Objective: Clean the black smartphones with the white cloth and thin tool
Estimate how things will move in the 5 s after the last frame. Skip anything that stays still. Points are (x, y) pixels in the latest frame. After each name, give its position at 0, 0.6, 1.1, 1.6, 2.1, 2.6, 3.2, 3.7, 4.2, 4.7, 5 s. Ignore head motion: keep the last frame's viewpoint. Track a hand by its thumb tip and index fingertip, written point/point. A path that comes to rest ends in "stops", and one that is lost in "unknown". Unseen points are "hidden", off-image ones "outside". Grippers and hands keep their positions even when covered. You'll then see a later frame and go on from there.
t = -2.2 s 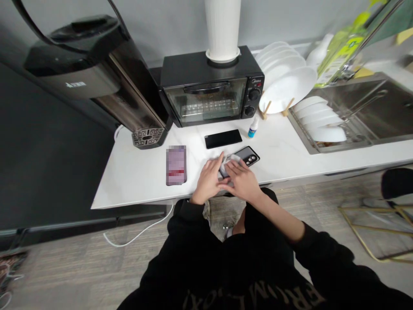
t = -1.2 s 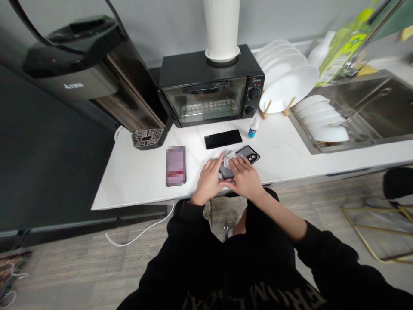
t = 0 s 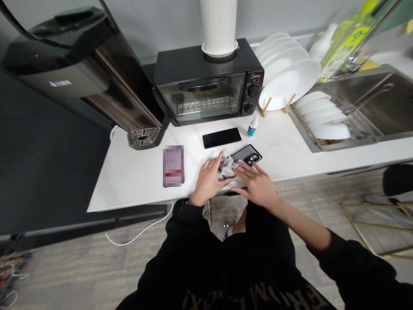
white cloth: (230, 167) (242, 156) (242, 155) (243, 153) (233, 157) (240, 151) (235, 152) (223, 170) (230, 156) (224, 170) (230, 160)
right hand: (230, 190)/(232, 170) (239, 172)/(243, 156) (240, 171)/(243, 156) (238, 171)/(243, 155) (228, 179)/(234, 158) (229, 171)/(234, 157) (227, 175)/(232, 157) (220, 185)/(222, 165) (226, 176)/(232, 157) (221, 193)/(222, 168) (224, 182)/(229, 160)

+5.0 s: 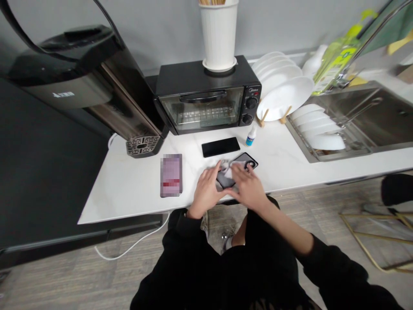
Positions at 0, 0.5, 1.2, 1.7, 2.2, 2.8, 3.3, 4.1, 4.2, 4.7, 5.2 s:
white cloth: (229, 169) (225, 185) (231, 165) (225, 174) (225, 178) (222, 180) (238, 161) (223, 179) (235, 160) (222, 180) (238, 162)
right hand: (224, 192)/(229, 169) (224, 200)/(225, 182) (226, 186)/(233, 166) (220, 194)/(224, 172) (222, 192)/(224, 172) (220, 189)/(223, 170) (230, 183)/(237, 165) (223, 194)/(226, 171) (225, 183)/(233, 165) (218, 198)/(222, 174) (232, 188)/(236, 165)

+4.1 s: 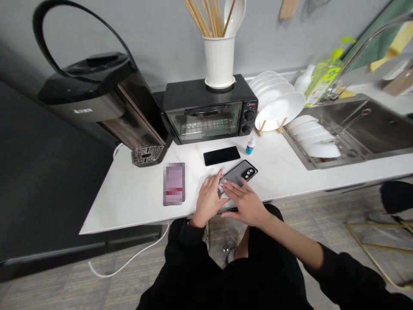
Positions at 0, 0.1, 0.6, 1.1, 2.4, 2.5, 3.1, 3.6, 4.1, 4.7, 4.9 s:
white cloth: (224, 187) (235, 167) (223, 188) (238, 170) (231, 183) (231, 182) (236, 175) (229, 189) (234, 178) (235, 179) (242, 170)
right hand: (224, 201)/(227, 179) (226, 191)/(234, 173) (219, 206)/(223, 182) (232, 196)/(236, 173) (229, 204)/(230, 178) (228, 201)/(230, 178) (228, 196)/(233, 174) (229, 202)/(229, 180) (233, 197)/(235, 175) (229, 199)/(231, 177) (233, 188)/(236, 171)

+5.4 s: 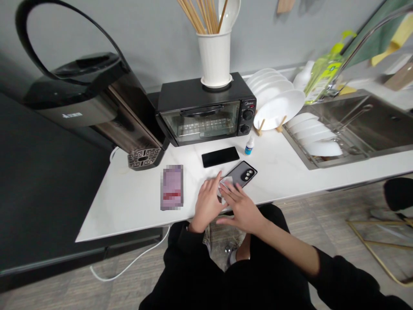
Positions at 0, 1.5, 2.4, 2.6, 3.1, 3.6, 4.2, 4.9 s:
black smartphone with grey back: (237, 178) (237, 180) (237, 180) (236, 188) (237, 182) (234, 179) stops
white cloth: (226, 187) (239, 172) (271, 164) (236, 182) (221, 195) (226, 189) (236, 175) (222, 186)
left hand: (230, 196)/(222, 170) (231, 198)/(223, 170) (223, 191)/(220, 177) (218, 192)/(224, 185) (216, 198)/(220, 201) (218, 191)/(223, 191) (220, 190)/(223, 190) (217, 190)/(221, 195)
right hand: (223, 210)/(225, 183) (233, 189)/(237, 171) (273, 174)/(265, 166) (241, 188)/(231, 180) (228, 204)/(215, 192) (220, 212)/(221, 182) (226, 198)/(228, 173) (216, 222)/(215, 189)

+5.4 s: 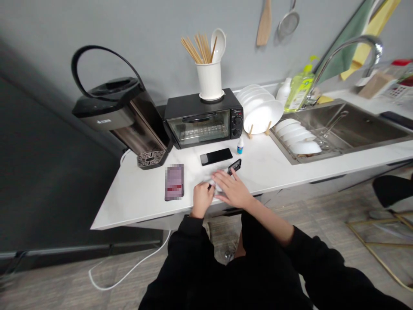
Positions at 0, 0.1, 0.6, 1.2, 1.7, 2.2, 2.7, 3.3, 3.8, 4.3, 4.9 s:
white cloth: (217, 181) (235, 168) (227, 171) (229, 166) (231, 167) (235, 166) (233, 165) (213, 184) (219, 180) (227, 167) (217, 177)
left hand: (214, 182)/(215, 187) (216, 181)/(216, 183) (216, 180)/(215, 185) (217, 180)/(217, 185) (218, 181)/(218, 184) (218, 183)/(222, 180) (218, 182)/(220, 181) stops
right hand: (214, 197)/(212, 175) (224, 181)/(227, 162) (223, 184)/(222, 164) (225, 178)/(227, 160) (225, 179)/(227, 161) (225, 179)/(230, 160) (223, 179)/(228, 163) (210, 201)/(209, 178) (216, 193)/(214, 174) (232, 183)/(225, 164) (225, 197)/(215, 176)

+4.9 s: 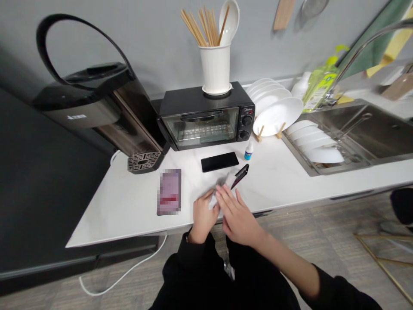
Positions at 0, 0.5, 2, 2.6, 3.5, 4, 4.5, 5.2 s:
white cloth: (222, 190) (224, 199) (234, 183) (242, 171) (221, 195) (214, 203) (216, 202) (238, 181)
right hand: (231, 214)/(219, 189) (223, 215)/(220, 188) (221, 211)/(231, 180) (231, 182)/(234, 170) (214, 207)/(219, 185) (210, 218)/(211, 192) (211, 213)/(213, 190) (224, 190)/(226, 176)

